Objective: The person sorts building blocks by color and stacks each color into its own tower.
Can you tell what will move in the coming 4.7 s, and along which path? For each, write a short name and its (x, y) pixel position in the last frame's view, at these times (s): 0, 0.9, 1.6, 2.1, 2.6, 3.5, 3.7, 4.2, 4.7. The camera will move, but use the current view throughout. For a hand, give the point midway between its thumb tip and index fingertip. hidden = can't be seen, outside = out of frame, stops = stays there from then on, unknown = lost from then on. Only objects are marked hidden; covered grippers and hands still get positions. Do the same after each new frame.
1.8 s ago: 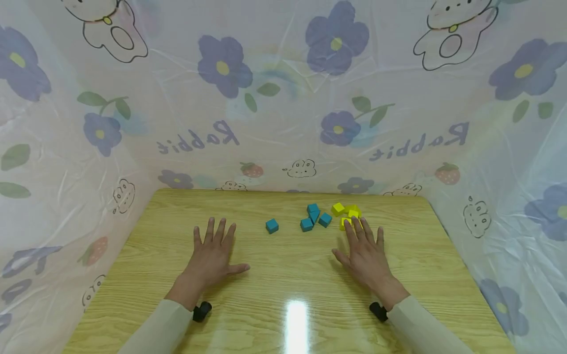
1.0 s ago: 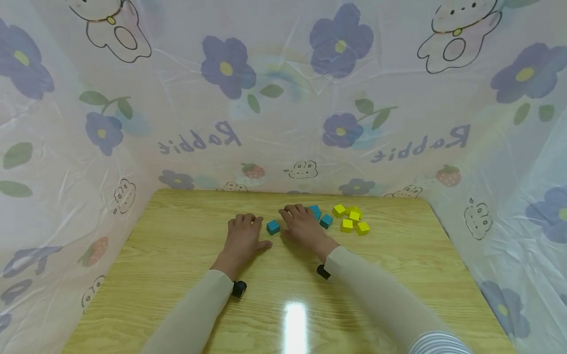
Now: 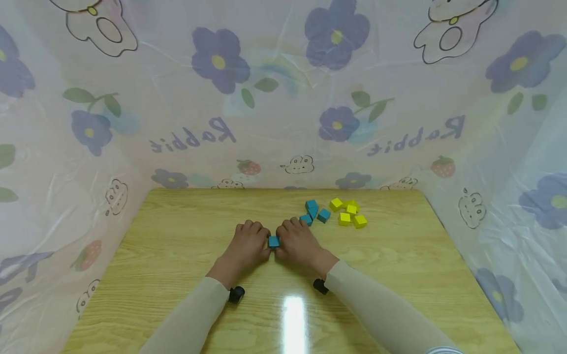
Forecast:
blue cube block: (306, 220) (306, 220) (306, 220) (306, 220) (305, 222) (309, 220) (309, 223) (293, 236) (284, 239)
right hand: (282, 244) (280, 242) (280, 240) (301, 222) (310, 217) (317, 221) (315, 224) (301, 237) (292, 241)

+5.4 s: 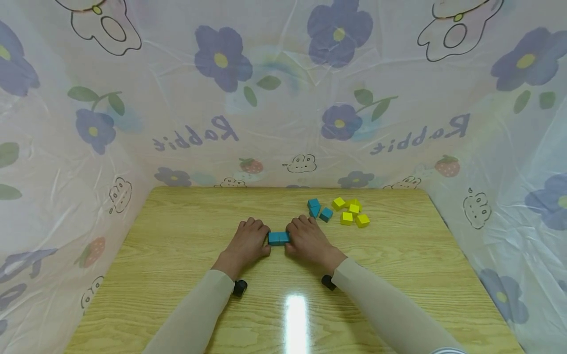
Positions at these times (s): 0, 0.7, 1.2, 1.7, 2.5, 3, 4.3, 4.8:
blue cube block: (326, 214) (326, 214) (326, 214) (326, 214) (326, 215) (327, 214) (305, 219) (281, 228)
right hand: (291, 239) (291, 239) (291, 240) (294, 233) (335, 219) (336, 217) (313, 219) (287, 229)

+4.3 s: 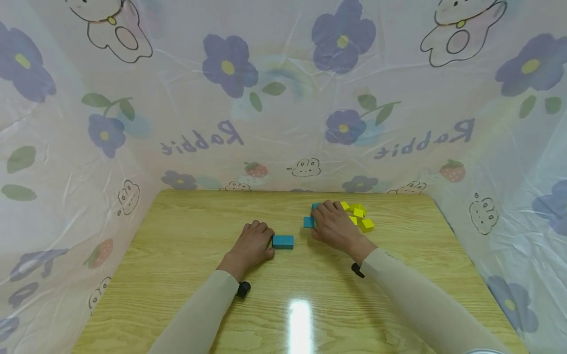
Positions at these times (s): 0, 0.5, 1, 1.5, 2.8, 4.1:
blue cube block: (309, 222) (285, 231) (279, 235) stops
right hand: (317, 223) (291, 232) (285, 236) (284, 238) (315, 207) (319, 211)

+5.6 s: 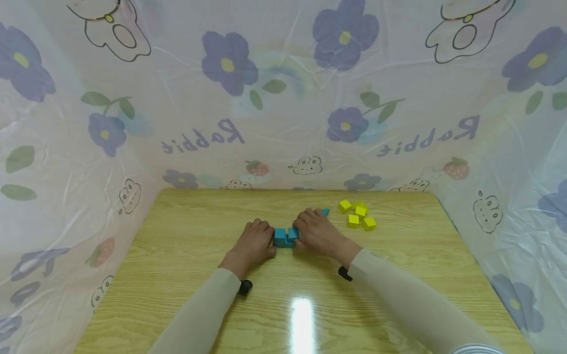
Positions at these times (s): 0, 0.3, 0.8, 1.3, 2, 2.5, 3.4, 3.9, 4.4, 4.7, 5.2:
blue triangular block: (325, 212) (325, 212) (325, 212) (325, 212) (325, 212) (321, 218) (317, 221) (317, 224) (318, 225) (316, 222) (313, 218)
right hand: (298, 234) (295, 236) (296, 236) (296, 236) (315, 210) (326, 215) (327, 222) (327, 224) (326, 226) (324, 221) (321, 219)

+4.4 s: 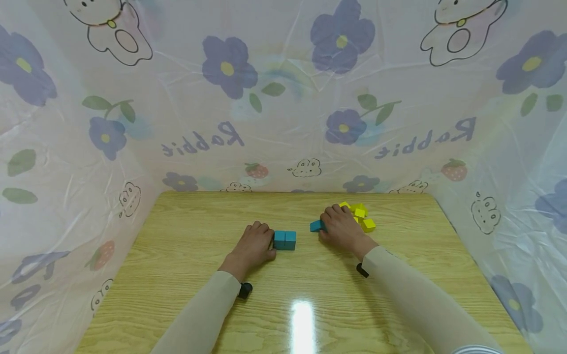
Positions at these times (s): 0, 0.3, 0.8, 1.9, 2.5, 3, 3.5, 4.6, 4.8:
blue triangular block: (317, 226) (315, 223) (313, 219) (287, 223) (283, 231) stops
right hand: (326, 227) (323, 223) (321, 220) (296, 224) (292, 230) stops

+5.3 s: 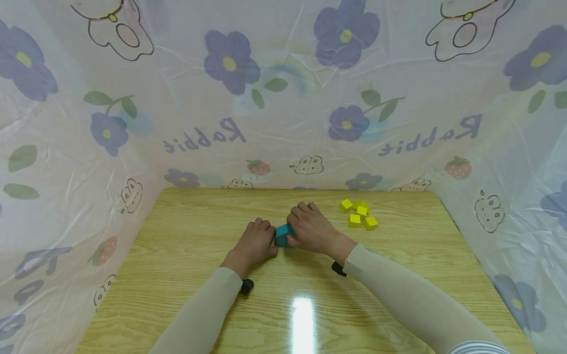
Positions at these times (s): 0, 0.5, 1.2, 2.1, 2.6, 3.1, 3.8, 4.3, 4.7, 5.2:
yellow cube block: (354, 220) (354, 220) (354, 220) (354, 220) (354, 220) (356, 220) (345, 232) (332, 255) stops
left hand: (276, 244) (276, 245) (279, 238) (324, 220) (347, 223) (353, 218) (341, 231) (329, 256) (325, 259) (324, 262)
right hand: (293, 231) (293, 232) (292, 227) (357, 218) (366, 221) (366, 224) (353, 234) (340, 257) stops

